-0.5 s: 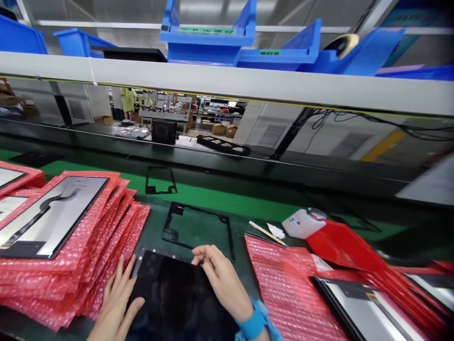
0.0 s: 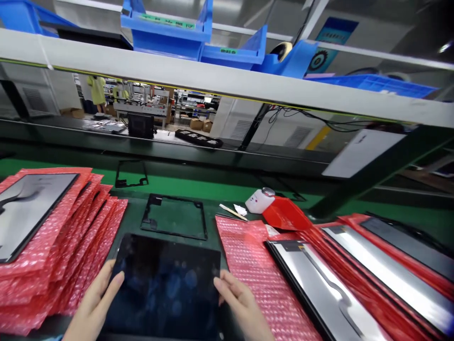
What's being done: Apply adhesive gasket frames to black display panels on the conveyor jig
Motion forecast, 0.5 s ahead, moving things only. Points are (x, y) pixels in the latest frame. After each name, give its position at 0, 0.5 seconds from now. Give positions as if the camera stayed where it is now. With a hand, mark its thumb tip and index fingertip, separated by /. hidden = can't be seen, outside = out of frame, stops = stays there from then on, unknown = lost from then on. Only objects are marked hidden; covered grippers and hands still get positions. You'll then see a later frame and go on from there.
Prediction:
black display panel: (165, 287) (178, 268)
left hand: (116, 278)/(116, 259) (122, 252)/(119, 238)
right hand: (215, 277)/(215, 286) (226, 259)/(221, 249)

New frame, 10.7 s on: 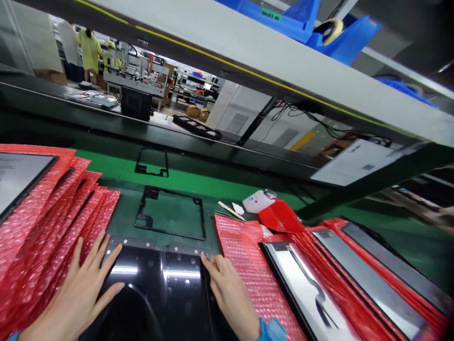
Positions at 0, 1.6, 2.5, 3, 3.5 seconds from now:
black display panel: (152, 296) (143, 302) (153, 298) (153, 299) (167, 287)
right hand: (217, 274)/(199, 254) (210, 326)/(213, 280) (182, 260)/(163, 246) (175, 251)/(163, 242) (181, 243)/(180, 235)

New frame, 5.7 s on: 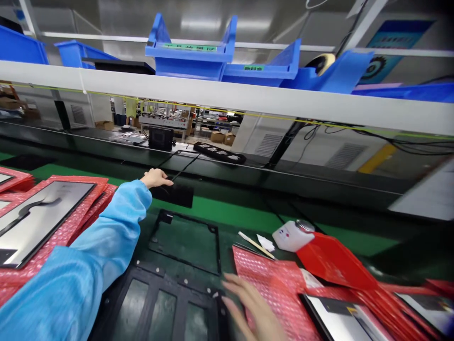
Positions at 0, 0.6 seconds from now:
black gasket frame: (177, 166) (185, 180)
black gasket frame: (186, 242) (196, 249)
left hand: (172, 179)/(166, 179) (165, 207)/(163, 196)
right hand: (216, 289)/(210, 278) (168, 250)/(163, 237)

